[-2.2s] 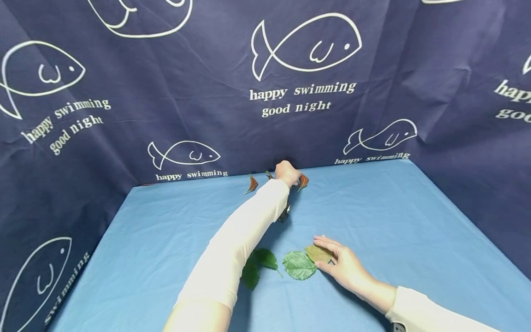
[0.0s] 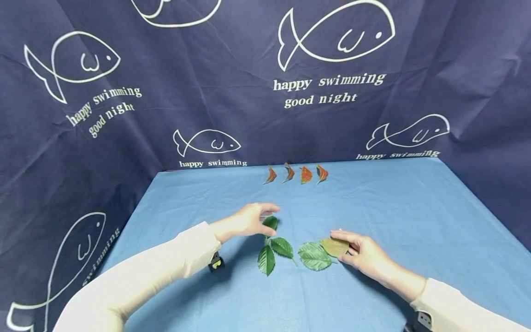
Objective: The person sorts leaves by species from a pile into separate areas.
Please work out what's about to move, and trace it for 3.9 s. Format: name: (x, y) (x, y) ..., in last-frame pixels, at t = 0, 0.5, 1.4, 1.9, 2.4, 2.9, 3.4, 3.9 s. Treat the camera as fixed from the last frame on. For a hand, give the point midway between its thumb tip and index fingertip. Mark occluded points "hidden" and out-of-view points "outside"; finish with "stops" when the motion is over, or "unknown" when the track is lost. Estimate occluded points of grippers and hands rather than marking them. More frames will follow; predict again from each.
orange-brown leaf with olive underside: (334, 246) (334, 246) (337, 247) (338, 246) (333, 235) (334, 229) (340, 223) (330, 202)
left hand: (284, 222) (275, 241) (273, 248) stops
right hand: (338, 247) (342, 245) (340, 252) (338, 253) (343, 244) (346, 229) (350, 220) (341, 198)

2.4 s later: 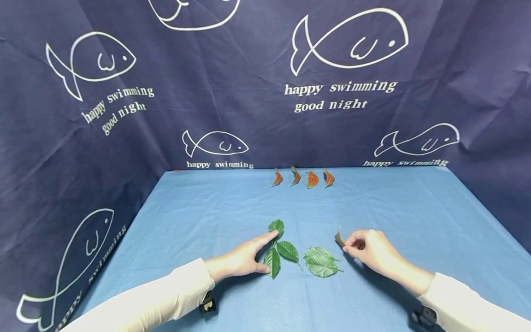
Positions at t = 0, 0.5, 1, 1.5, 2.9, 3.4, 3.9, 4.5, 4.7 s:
orange-brown leaf with olive underside: (340, 240) (342, 234) (347, 228) (338, 207) (276, 180) (265, 177) (259, 180) stops
right hand: (350, 250) (353, 235) (358, 225) (349, 203) (286, 177) (273, 174) (266, 175) stops

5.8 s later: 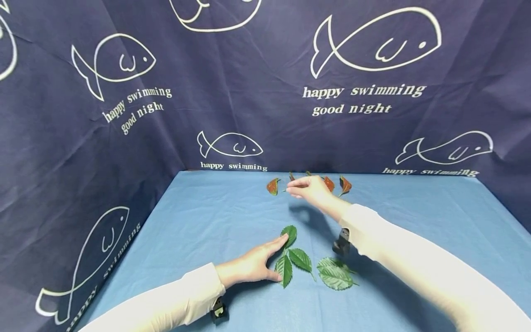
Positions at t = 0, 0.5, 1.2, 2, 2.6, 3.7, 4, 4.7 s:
serrated green leaf: (334, 271) (334, 271) (334, 271) (334, 271) (335, 271) (335, 253) (337, 242) (345, 220)
right hand: (292, 187) (326, 211) (342, 241) (351, 262) (352, 277) (352, 258) (354, 247) (358, 231)

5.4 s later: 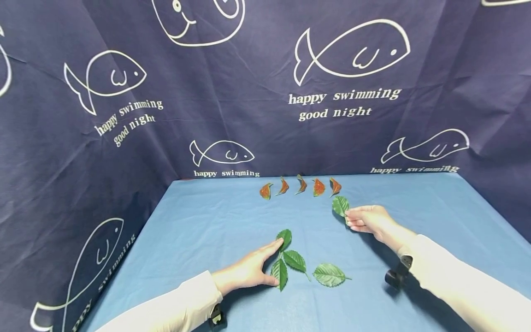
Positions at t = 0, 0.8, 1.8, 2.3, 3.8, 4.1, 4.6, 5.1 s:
glossy green leaf with stem: (329, 275) (329, 275) (329, 275) (329, 275) (329, 275) (329, 274) (328, 268) (329, 263)
right hand: (349, 214) (351, 215) (356, 220) (343, 236) (340, 276) (341, 277) (341, 272) (342, 267)

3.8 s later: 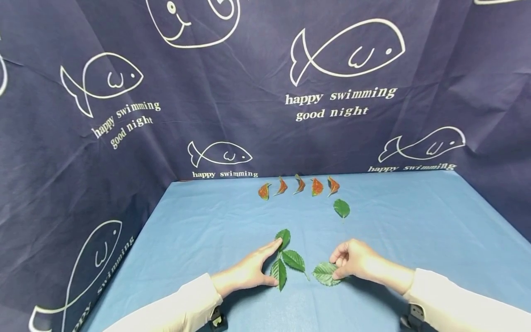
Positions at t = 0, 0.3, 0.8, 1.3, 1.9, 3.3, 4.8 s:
glossy green leaf with stem: (327, 274) (327, 273) (326, 267) (327, 262) (327, 247) (329, 241) (324, 215)
right hand: (339, 274) (339, 276) (339, 271) (340, 266) (340, 252) (341, 246) (336, 220)

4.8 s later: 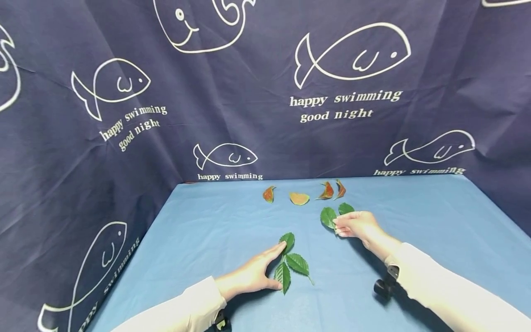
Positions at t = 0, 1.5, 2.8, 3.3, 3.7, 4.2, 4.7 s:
right hand: (340, 223) (335, 222) (319, 237) (311, 252) (308, 260) (307, 269) (308, 274)

